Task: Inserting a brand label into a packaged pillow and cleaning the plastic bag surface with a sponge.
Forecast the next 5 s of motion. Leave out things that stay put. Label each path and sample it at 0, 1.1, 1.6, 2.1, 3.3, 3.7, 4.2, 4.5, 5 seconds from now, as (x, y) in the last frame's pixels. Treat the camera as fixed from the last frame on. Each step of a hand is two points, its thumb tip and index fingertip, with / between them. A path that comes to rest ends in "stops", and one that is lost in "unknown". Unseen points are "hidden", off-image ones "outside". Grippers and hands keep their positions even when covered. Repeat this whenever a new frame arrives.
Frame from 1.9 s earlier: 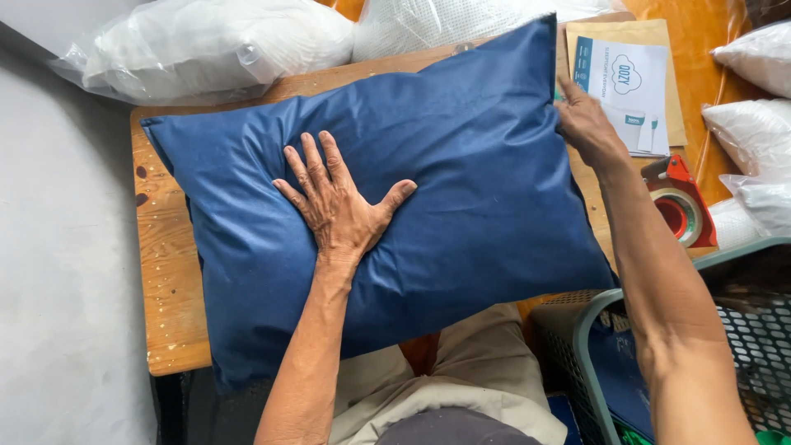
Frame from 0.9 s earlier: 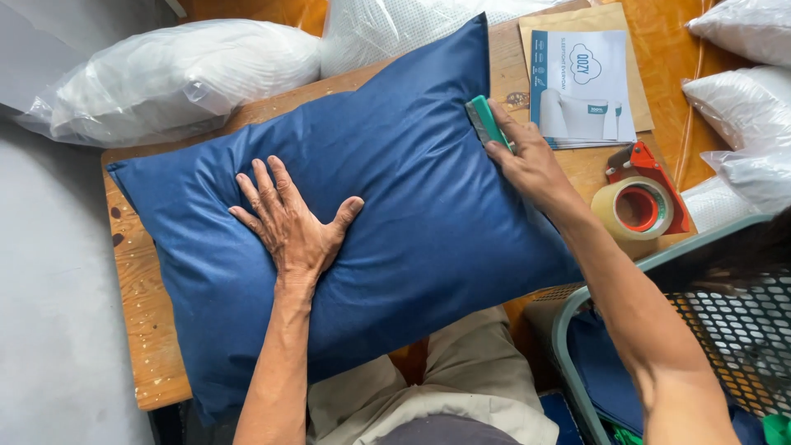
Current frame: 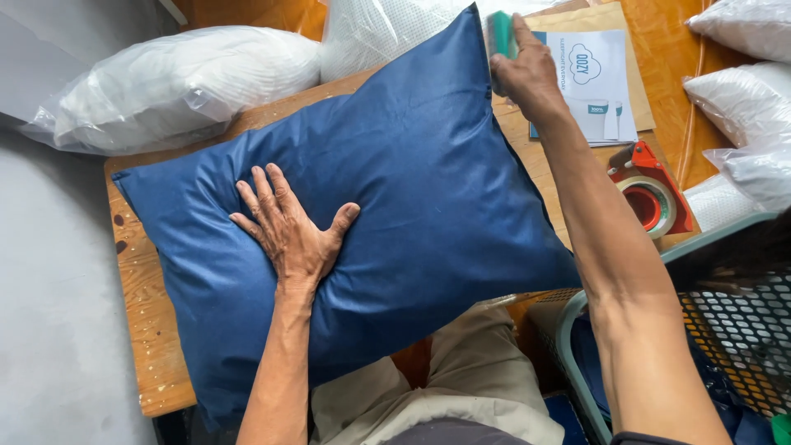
pillow in blue bag with clear front: (349, 225) (348, 220) (335, 216) (344, 215) (349, 215) (338, 241) (338, 241) (333, 242) (328, 239)
green sponge block: (501, 37) (545, 168) (545, 240) (603, 271) (343, 350) (384, 350) (403, 375) (389, 307) (164, 443)
left hand: (355, 202)/(268, 165) (356, 202)/(269, 164) (359, 202)/(271, 163) (352, 191)/(273, 160) (348, 190)/(270, 161) (355, 336)/(330, 263) (419, 392)/(380, 366) (397, 317)/(368, 308) (202, 427)/outside
right hand: (496, 59)/(518, 12) (540, 193)/(543, 147) (548, 258)/(554, 215) (583, 295)/(609, 244) (372, 363)/(371, 339) (393, 360)/(400, 328) (340, 276)/(332, 235) (321, 251)/(307, 205) (318, 243)/(308, 207)

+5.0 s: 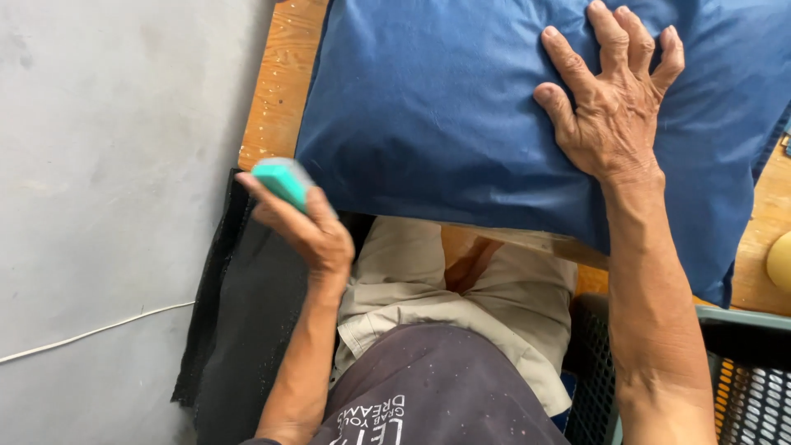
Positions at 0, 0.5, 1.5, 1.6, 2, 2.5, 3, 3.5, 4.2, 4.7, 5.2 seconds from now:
pillow in blue bag with clear front: (544, 87) (532, 81) (530, 80) (531, 74) (540, 79) (535, 101) (534, 95) (531, 95) (543, 95) (533, 101) (536, 97)
green sponge block: (283, 185) (408, 173) (578, 167) (587, 163) (287, 122) (597, 118) (314, 68) (614, 58) outside outside outside
left hand: (317, 194)/(255, 183) (426, 187)/(381, 168) (562, 191)/(570, 140) (568, 181)/(592, 145) (293, 130)/(264, 108) (583, 147)/(610, 96) (322, 79)/(296, 47) (603, 96)/(627, 9) outside outside outside
right hand: (540, 82)/(547, 39) (569, 72)/(560, 33) (641, 50)/(636, 11) (631, 55)/(629, 11) (608, 67)/(604, 20) (650, 60)/(655, 19) (605, 67)/(597, 23) (637, 49)/outside (634, 49)/(643, 2) (638, 54)/(647, 8) (634, 56)/(648, 7)

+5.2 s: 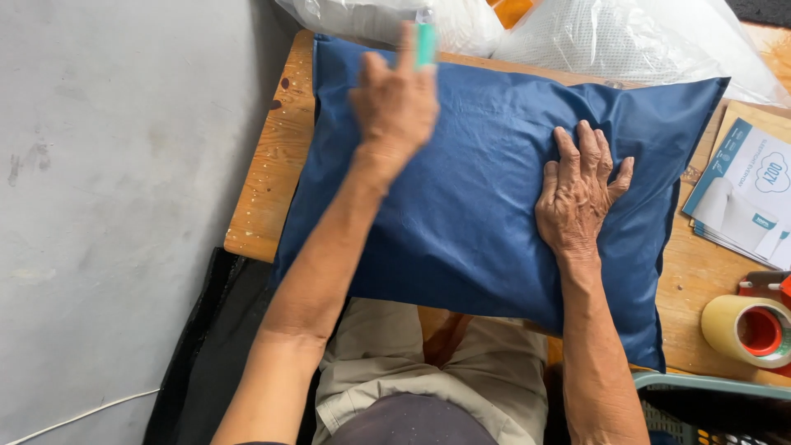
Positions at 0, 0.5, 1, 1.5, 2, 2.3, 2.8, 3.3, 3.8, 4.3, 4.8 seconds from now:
pillow in blue bag with clear front: (484, 192) (489, 192) (479, 193) (487, 198) (477, 197) (474, 188) (480, 187) (483, 192) (473, 187) (473, 187) (461, 180)
green sponge block: (424, 44) (329, 66) (532, 44) (358, 59) (337, 84) (288, 57) (300, 24) (337, 90) (291, 89) (313, 113) (314, 64)
left hand: (427, 72)/(408, 30) (342, 93)/(326, 61) (513, 68)/(509, 41) (356, 63)/(339, 60) (332, 86)/(325, 67) (294, 59)/(290, 39) (307, 33)/(299, 18) (333, 95)/(312, 70) (297, 99)/(282, 86) (279, 105)/(281, 97) (303, 127)/(312, 129)
right hand: (553, 164)/(556, 131) (553, 165)/(555, 132) (552, 170)/(557, 136) (551, 170)/(557, 139) (549, 165)/(556, 135) (550, 108)/(567, 113) (541, 111)/(553, 91) (542, 111)/(553, 91) (461, 107)/(463, 58) (334, 113)/(307, 91) (337, 52)/(325, 53)

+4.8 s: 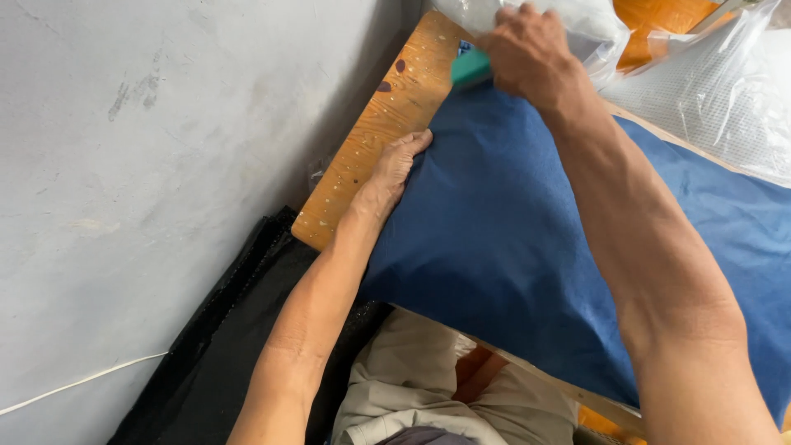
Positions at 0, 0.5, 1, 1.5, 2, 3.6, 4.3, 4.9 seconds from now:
pillow in blue bag with clear front: (581, 241) (579, 238) (591, 244) (589, 237) (587, 235) (533, 234) (541, 227) (524, 204)
green sponge block: (471, 67) (489, 15) (379, 224) (345, 281) (324, 390) outside outside outside
left hand: (432, 133)/(437, 135) (435, 131)/(439, 131) (461, 95)/(453, 99) (454, 88)/(420, 105) (465, 132)/(445, 144) outside outside outside
right hand: (505, 63)/(489, 59) (527, 45)/(509, 18) (406, 226)/(412, 211) (370, 286)/(373, 272) (347, 360)/(347, 346) outside outside outside

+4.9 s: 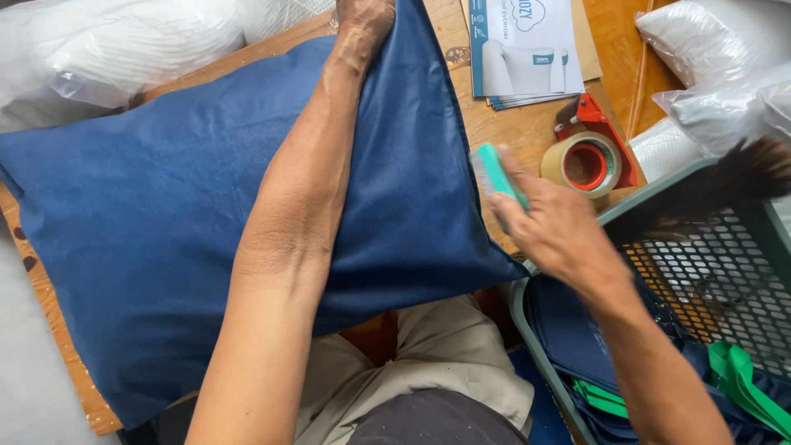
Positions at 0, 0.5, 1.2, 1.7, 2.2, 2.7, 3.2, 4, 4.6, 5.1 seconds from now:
pillow in blue bag with clear front: (253, 204) (267, 215) (246, 250) (249, 242) (260, 228) (260, 229) (262, 224) (260, 209) (262, 217) (256, 225)
green sponge block: (497, 177) (527, 251) (354, 40) (254, 105) (45, 242) (218, 408) (237, 389) (406, 313) (557, 246) (403, 139)
left hand: outside (394, 10)/outside (323, 215)/(210, 178) (316, 214)/(208, 177) (213, 212)/(185, 162) (188, 196)/(170, 151) (186, 193)/(171, 148) (194, 188)/(183, 150) (188, 187)/(175, 143) (187, 190)/(166, 142)
right hand: (495, 208)/(496, 168) (532, 278)/(527, 223) (361, 58)/(368, 42) (244, 86)/(270, 85) (139, 242)/(79, 180) (266, 394)/(237, 381) (279, 375)/(258, 366) (233, 374)/(213, 366) (508, 262)/(562, 241) (419, 163)/(432, 111)

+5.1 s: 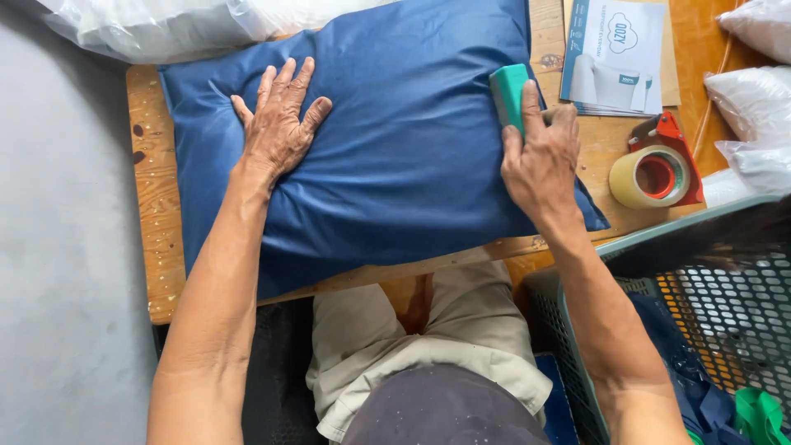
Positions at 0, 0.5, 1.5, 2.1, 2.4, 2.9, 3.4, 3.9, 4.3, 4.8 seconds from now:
pillow in blue bag with clear front: (365, 148) (360, 145) (364, 140) (371, 150) (368, 157) (386, 262) (361, 156) (358, 154) stops
green sponge block: (513, 99) (491, 43) (608, 70) stops
left hand: (329, 97)/(312, 60) (394, 132)/(367, 63) (387, 145)/(361, 69) (214, 157)/(179, 162) (184, 223)/(193, 215) (76, 299)/(149, 256) (182, 159)/(178, 147) (192, 163)/(172, 151) (296, 155)/(264, 102) (271, 120)/(228, 75)
right hand: (517, 126)/(544, 80) (498, 72)/(508, 26) (538, 59)/(548, 39) (535, 120)/(541, 100) (538, 136)/(555, 104) (635, 211)/(610, 184) (521, 91)/(543, 103) (502, 117)/(528, 87) (375, 150)/(398, 81) (487, 76)/(529, 30)

